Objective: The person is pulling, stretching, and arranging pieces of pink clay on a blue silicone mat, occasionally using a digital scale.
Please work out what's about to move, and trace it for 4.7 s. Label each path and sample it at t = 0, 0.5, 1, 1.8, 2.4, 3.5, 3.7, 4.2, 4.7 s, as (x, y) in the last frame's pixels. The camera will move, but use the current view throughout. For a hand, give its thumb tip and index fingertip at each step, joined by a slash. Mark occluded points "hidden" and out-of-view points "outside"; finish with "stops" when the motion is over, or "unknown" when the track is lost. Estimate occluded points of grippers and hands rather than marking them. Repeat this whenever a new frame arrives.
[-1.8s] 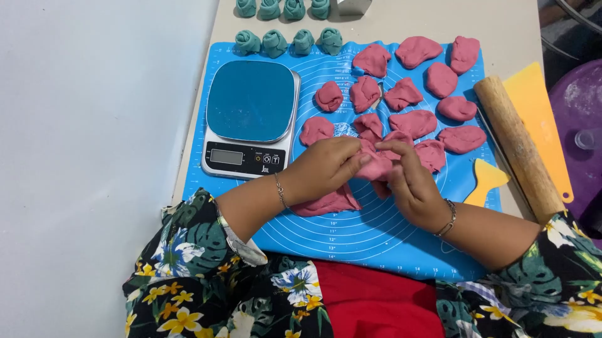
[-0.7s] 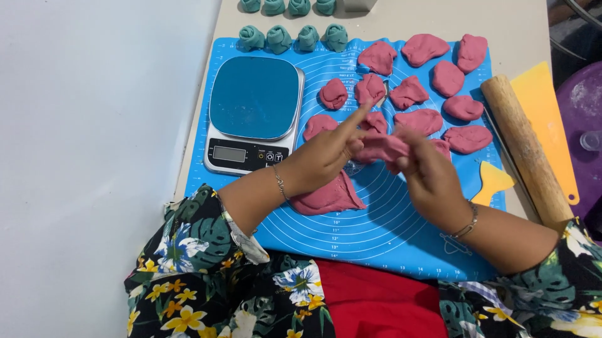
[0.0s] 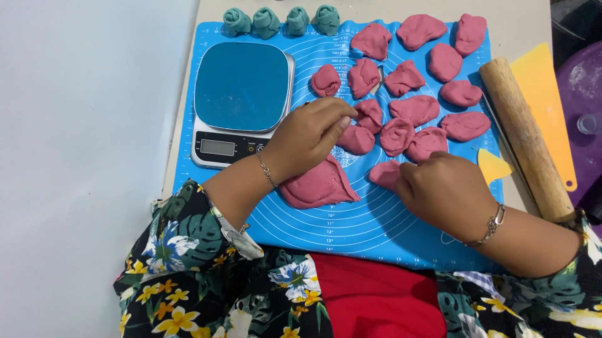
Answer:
large pink clay lump: (318, 184) (318, 184) (318, 184) (311, 189) (354, 205) (338, 218) (324, 213) (275, 139) (306, 162)
flat oval pink clay piece: (388, 175) (392, 177) (399, 181) stops
folded pink clay piece: hidden hidden hidden hidden hidden hidden hidden (377, 199) (382, 157)
left hand: (347, 119)/(358, 117) (331, 101)/(343, 89) (334, 104)/(345, 93) (313, 212)/(332, 176) (345, 215)/(351, 185) (341, 221)/(344, 212) (335, 216)/(337, 211) (281, 138)/(290, 127) (315, 154)/(320, 150)
right hand: (405, 172)/(411, 180) (372, 162)/(372, 142) (334, 198)/(329, 170) (343, 195)/(329, 189) (339, 219)/(361, 180) (357, 213)/(354, 207) (355, 211)/(354, 209) (366, 206)/(362, 181) (389, 159)/(380, 137)

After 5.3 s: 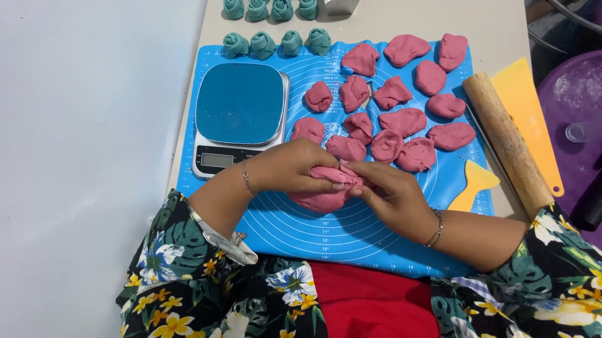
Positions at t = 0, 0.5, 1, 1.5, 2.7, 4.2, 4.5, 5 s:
large pink clay lump: (322, 191) (302, 188) (296, 184) (295, 181) (282, 166) stops
folded pink clay piece: (356, 175) (360, 176) (369, 151) (374, 156) (356, 164) (364, 165) (362, 158) (366, 168)
left hand: (338, 188)/(348, 179) (314, 183)/(323, 177) (312, 180)/(325, 154) (311, 166)/(313, 152) (338, 151)/(345, 146) (360, 172)/(354, 175) (376, 190)/(367, 137) (360, 172)/(359, 160)
right hand: (350, 187)/(344, 163) (367, 175)/(351, 166) (379, 165)/(372, 134) (389, 160)/(375, 134) (363, 180)/(349, 144) (378, 166)/(364, 151) (384, 161)/(367, 146) (376, 171)/(364, 142)

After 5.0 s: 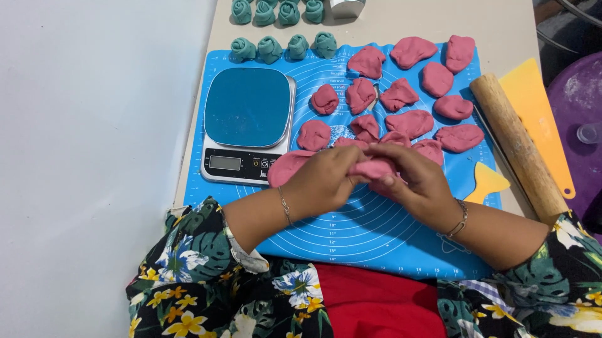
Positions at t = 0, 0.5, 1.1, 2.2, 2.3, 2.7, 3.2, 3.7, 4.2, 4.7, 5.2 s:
large pink clay lump: (289, 168) (289, 168) (289, 168) (312, 181) (312, 182) (320, 198) (350, 210) (329, 206) (310, 190) (277, 156) (294, 185)
folded pink clay piece: (373, 170) (378, 174) (366, 160) (358, 200) stops
small round pink clay piece: hidden hidden hidden hidden hidden hidden hidden hidden hidden (379, 216) (371, 168)
left hand: (368, 174)/(366, 163) (373, 197)/(370, 166) (343, 187)/(365, 142) (313, 194)/(303, 160) (310, 195)/(303, 155) (314, 215)/(316, 187) (352, 225)/(357, 200) (337, 203)/(342, 192) (305, 182)/(327, 171) (277, 144)/(281, 143) (300, 178)/(309, 175)
right hand: (383, 173)/(371, 144) (376, 168)/(372, 167) (392, 164)/(378, 149) (413, 134)/(405, 123) (409, 135)/(400, 127) (390, 159)/(387, 138) (347, 239)/(345, 172) (351, 209)/(340, 188) (363, 204)/(349, 188) (380, 215)/(361, 218) (372, 184)/(360, 156)

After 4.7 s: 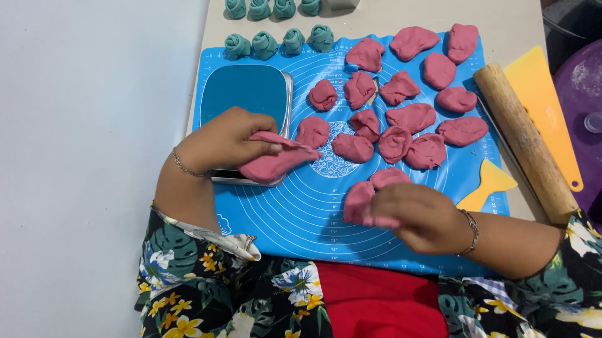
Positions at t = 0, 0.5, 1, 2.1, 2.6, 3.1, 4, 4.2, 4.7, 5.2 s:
large pink clay lump: (276, 159) (294, 188) (328, 185) (318, 190) (315, 183) (306, 179) (299, 185) stops
small round pink clay piece: (381, 219) (372, 169) (365, 173) (371, 176) (386, 155) (387, 140) (379, 148) (386, 152) (395, 148) (394, 153)
left hand: (276, 146)/(280, 144) (300, 179)/(309, 176) (332, 171)/(335, 170) (310, 201)/(321, 178) (301, 196)/(312, 179) (297, 191)/(301, 176) (295, 193)/(302, 179) (294, 191)/(303, 177) (294, 190)/(305, 173) (294, 190)/(307, 173)
right hand: (382, 217)/(363, 221) (373, 185)/(361, 156) (362, 199)/(355, 161) (364, 183)/(360, 169) (377, 161)/(378, 147) (384, 154)/(381, 125) (379, 165)/(370, 126) (400, 148)/(379, 135) (397, 133)/(382, 132) (384, 158)/(376, 137)

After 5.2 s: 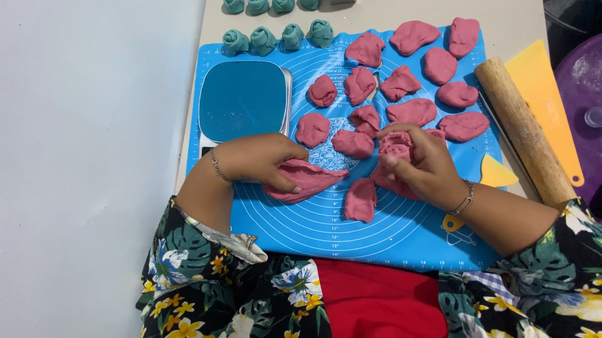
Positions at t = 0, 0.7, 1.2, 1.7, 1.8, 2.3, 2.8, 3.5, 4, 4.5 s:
large pink clay lump: (302, 180) (302, 179) (303, 179) (303, 179) (303, 179) (303, 179) (303, 178) (325, 190) (306, 172) (296, 170)
small round pink clay piece: (396, 148) (396, 147) (400, 142) (401, 144) (399, 140) (394, 153) (403, 150) (385, 182) (411, 143) (391, 150)
left hand: (295, 187)/(307, 170) (295, 186)/(308, 167) (296, 185)/(309, 167) (294, 185)/(307, 166) (295, 186)/(308, 166) (296, 185)/(307, 166) (297, 185)/(308, 167) (319, 198)/(331, 179) (300, 178)/(310, 161) (292, 177)/(302, 162)
right hand: (385, 154)/(378, 133) (391, 140)/(377, 142) (389, 143)/(379, 125) (393, 140)/(384, 137) (390, 147)/(385, 127) (379, 167)/(372, 138) (388, 138)/(368, 146) (363, 184)/(351, 174) (397, 132)/(389, 134) (384, 164)/(377, 133)

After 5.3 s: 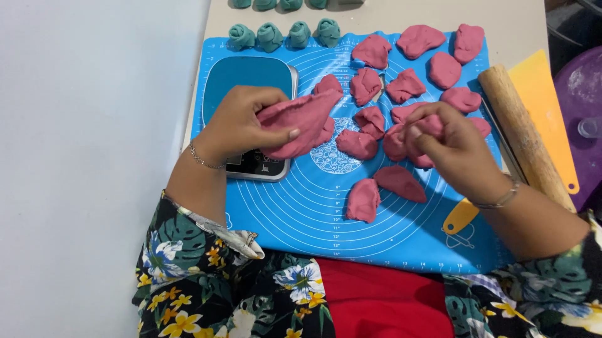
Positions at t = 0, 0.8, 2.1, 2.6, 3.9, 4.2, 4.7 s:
large pink clay lump: (295, 124) (289, 143) (302, 164) (299, 155) (300, 157) (300, 140) (298, 123)
small round pink clay piece: (425, 130) (361, 155) (429, 118) (384, 135) (394, 151) (373, 138) (333, 185)
left hand: (299, 132)/(286, 125) (288, 144)/(292, 134) (313, 157)/(318, 154) (307, 141)/(304, 146) (311, 146)/(307, 149) (308, 128)/(302, 134) (298, 105)/(293, 118)
right hand: (412, 132)/(408, 123) (369, 172)/(354, 120) (438, 113)/(433, 112) (371, 162)/(391, 93) (367, 161)/(373, 138) (384, 141)/(375, 107) (336, 181)/(323, 167)

